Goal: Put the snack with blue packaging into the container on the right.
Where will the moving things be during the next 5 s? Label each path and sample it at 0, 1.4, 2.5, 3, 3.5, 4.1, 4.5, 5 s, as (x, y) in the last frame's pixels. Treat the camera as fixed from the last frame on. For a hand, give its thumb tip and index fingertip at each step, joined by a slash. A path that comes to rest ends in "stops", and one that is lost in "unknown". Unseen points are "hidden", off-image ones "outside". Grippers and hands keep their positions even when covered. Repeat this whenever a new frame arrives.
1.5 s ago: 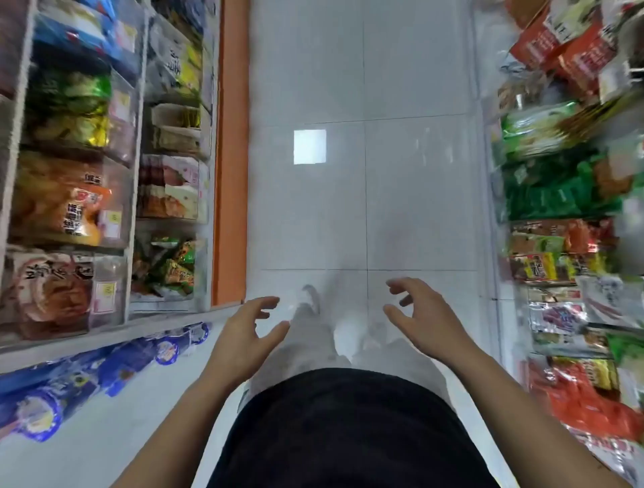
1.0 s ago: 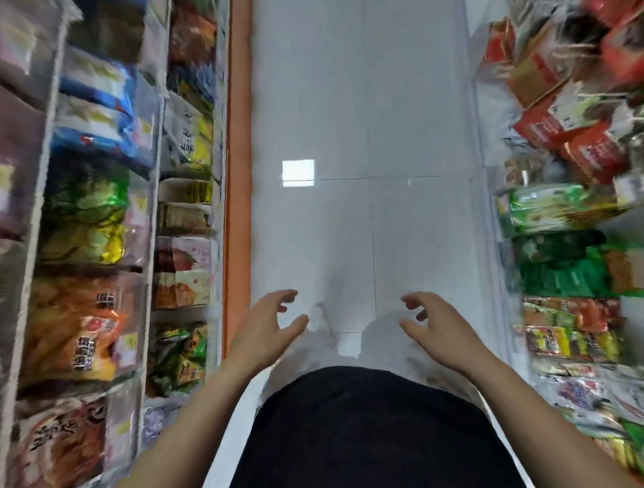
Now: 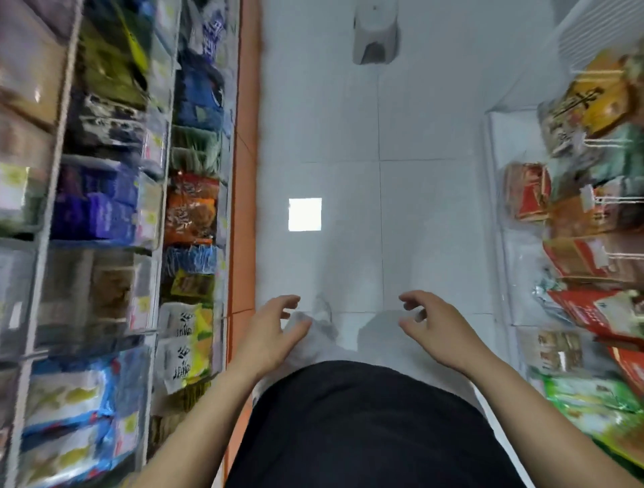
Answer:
left hand: (308, 320)/(300, 297) outside outside outside outside outside outside outside
right hand: (400, 317)/(399, 296) outside outside outside outside outside outside outside

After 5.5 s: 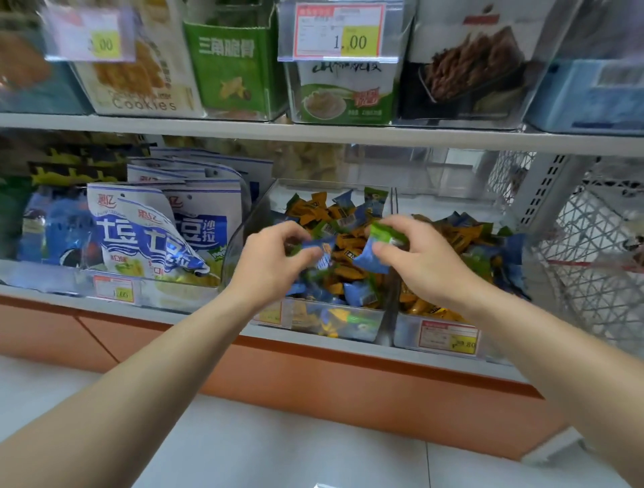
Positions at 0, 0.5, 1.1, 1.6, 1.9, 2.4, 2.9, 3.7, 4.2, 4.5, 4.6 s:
blue and green snack packet: (379, 248) (424, 240) (480, 224) hidden hidden hidden hidden hidden hidden hidden hidden
blue and green snack packet: (316, 253) (392, 238) (451, 223) hidden hidden hidden hidden hidden hidden hidden hidden
blue and green snack packet: (360, 292) (360, 292) (360, 292) (360, 272) (361, 251) (369, 246) (359, 247) (370, 215) (416, 230) (438, 266) (429, 267)
blue and green snack packet: hidden hidden hidden hidden hidden (300, 250) (286, 259) (347, 229) (396, 242) (425, 280) (421, 285)
left hand: (321, 248)/(312, 242) (380, 225)/(373, 222) (372, 245)/(370, 235) (360, 274)/(350, 262) (333, 246)/(332, 236) (307, 257)/(309, 237) (297, 262)/(293, 245) (341, 233)/(337, 208) (380, 259)/(383, 223) (318, 288)/(312, 277) (315, 286)/(308, 279)
right hand: (373, 240)/(367, 223) (408, 238)/(407, 218) (464, 217)/(462, 208) (369, 245)/(363, 228) (361, 254)/(359, 230) (366, 248)/(362, 229) (358, 249)/(358, 223) (371, 216)/(360, 215) (414, 222)/(403, 219) (427, 263)/(426, 252) (423, 268)/(423, 249)

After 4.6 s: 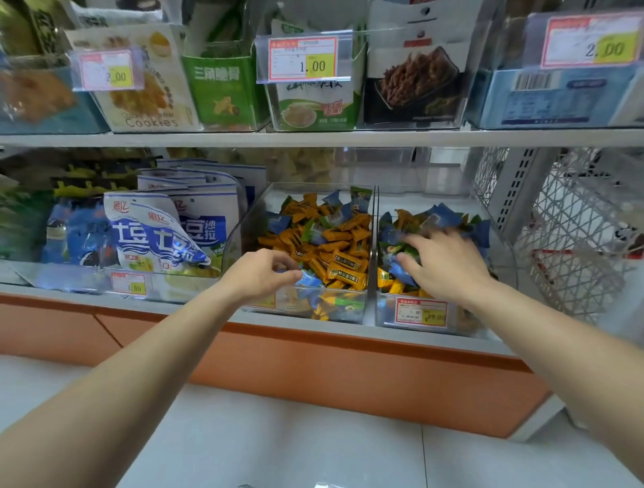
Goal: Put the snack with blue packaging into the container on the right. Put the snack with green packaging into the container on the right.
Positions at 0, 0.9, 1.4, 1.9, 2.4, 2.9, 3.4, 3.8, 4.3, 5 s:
blue and green snack packet: (307, 280) (316, 279) (291, 244) (366, 228) (394, 234) (394, 218) (409, 214) (431, 201) hidden hidden
blue and green snack packet: hidden hidden (346, 306) (346, 306) (351, 304) (333, 246) (411, 243) (424, 222) hidden hidden
blue and green snack packet: hidden hidden hidden (266, 265) (266, 265) (266, 265) (266, 265) (266, 265) (267, 261) (203, 261)
left hand: (304, 273)/(298, 268) (319, 281)/(315, 261) (296, 243)/(290, 221) (355, 260)/(345, 244) (349, 311)/(349, 303) (332, 237)/(327, 236) (395, 232)/(389, 233) (337, 246)/(335, 234) (277, 264)/(275, 248) (216, 268)/(225, 244)
right hand: (398, 253)/(399, 237) (336, 263)/(337, 263) (321, 251)/(320, 221) (367, 227)/(368, 210) (394, 234)/(397, 215) (398, 219)/(405, 214) (406, 215)/(404, 205) (413, 208)/(436, 191) (370, 215)/(371, 209) (274, 256)/(266, 248)

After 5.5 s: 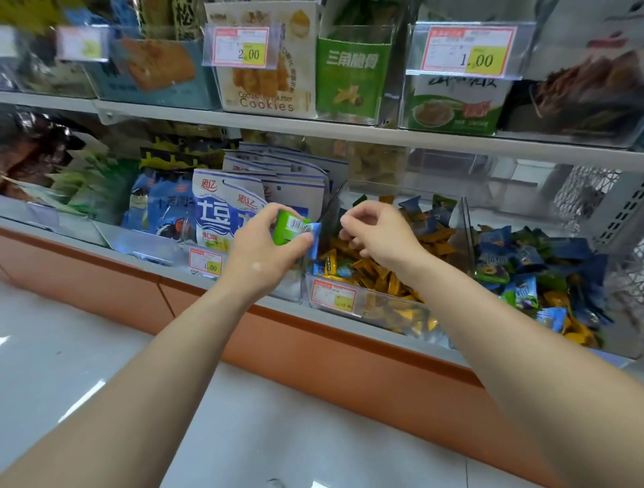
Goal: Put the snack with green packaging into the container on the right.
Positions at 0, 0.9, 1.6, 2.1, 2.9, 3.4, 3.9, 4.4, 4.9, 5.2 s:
blue and green snack packet: (297, 232) (300, 232) (317, 270) (301, 265) (569, 245) hidden hidden hidden hidden hidden
blue and green snack packet: hidden (352, 235) (332, 261) (316, 266) (523, 251) hidden hidden hidden hidden hidden
blue and green snack packet: hidden hidden hidden (347, 266) (556, 269) hidden hidden hidden hidden hidden
left hand: (310, 233)/(300, 223) (311, 230)/(308, 209) (343, 266)/(332, 259) (327, 273)/(317, 261) (546, 263)/(514, 213) (543, 273)/(524, 229) (518, 253)/(500, 208) (406, 269)/(399, 258) (424, 235)/(423, 219) (419, 236)/(427, 233)
right hand: (342, 219)/(340, 219) (362, 210)/(360, 212) (358, 224)/(347, 225) (344, 269)/(338, 255) (539, 256)/(539, 242) (547, 277)/(552, 250) (539, 267)/(544, 244) (456, 259)/(466, 226) stops

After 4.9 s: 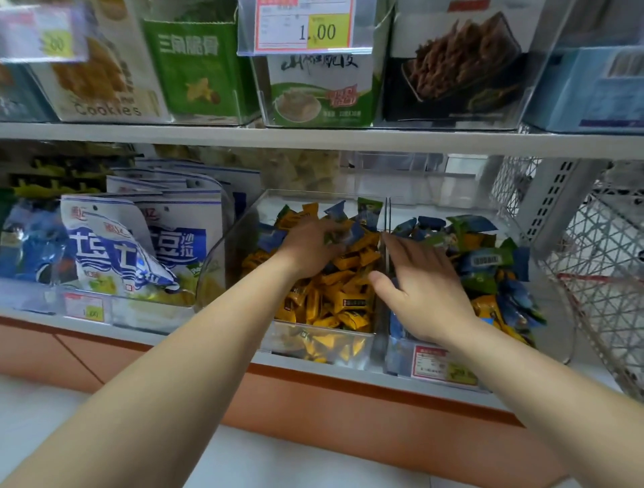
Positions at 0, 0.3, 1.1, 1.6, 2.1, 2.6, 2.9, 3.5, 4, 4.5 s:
bunch of blue and green snack packets: (344, 235) (343, 236) (367, 267) (425, 272) (448, 271) (447, 276) (447, 270) (488, 271) hidden hidden
blue and green snack packet: (368, 212) (368, 212) (368, 212) (368, 212) (368, 212) (369, 215) (359, 191) (442, 246) hidden hidden
left hand: (346, 244)/(346, 227) (340, 246)/(344, 243) (357, 258)/(356, 250) (404, 286)/(411, 268) (380, 207)/(348, 193) (377, 223)/(363, 209) (366, 190)/(361, 181) (452, 284)/(449, 246) (413, 285)/(410, 249) (258, 334)/(253, 312)
right hand: (372, 272)/(385, 233) (373, 272)/(386, 234) (377, 250)/(373, 251) (426, 265)/(418, 248) (446, 252)/(451, 235) (441, 259)/(450, 255) (445, 256)/(449, 231) (491, 278)/(488, 255) (463, 288)/(463, 258) (274, 240)/(271, 219)

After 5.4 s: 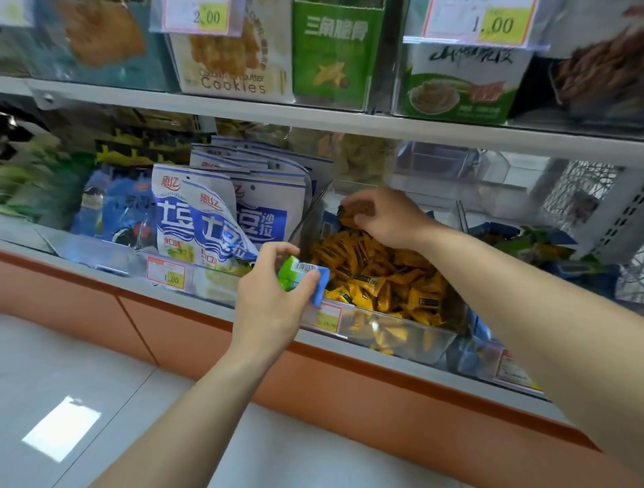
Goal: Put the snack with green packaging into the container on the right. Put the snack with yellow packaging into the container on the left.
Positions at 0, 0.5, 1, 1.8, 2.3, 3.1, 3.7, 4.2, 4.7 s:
blue and green snack packet: (304, 279) (316, 278) (320, 264) (336, 277) (335, 275) (429, 260) (519, 274) hidden hidden
blue and green snack packet: (331, 222) (333, 219) (363, 241) (359, 263) (359, 263) (478, 265) (581, 269) hidden hidden
blue and green snack packet: (426, 223) (426, 223) hidden hidden (428, 216) (543, 297) (628, 298) (531, 254) hidden
blue and green snack packet: hidden hidden hidden hidden hidden (454, 233) (454, 233) (443, 234) (434, 236)
left hand: (316, 269)/(299, 253) (325, 272)/(314, 252) (352, 260)/(326, 238) (358, 267)/(352, 251) (362, 267)/(353, 251) (480, 264)/(468, 237) (571, 294)/(555, 266) (451, 213)/(444, 222) (439, 244)/(433, 227)
right hand: (355, 217)/(340, 203) (333, 229)/(328, 205) (364, 232)/(364, 229) (402, 222)/(411, 212) (406, 229)/(409, 212) (533, 266)/(519, 257) (610, 268)/(609, 255) (529, 254)/(517, 241) (532, 255)/(518, 240)

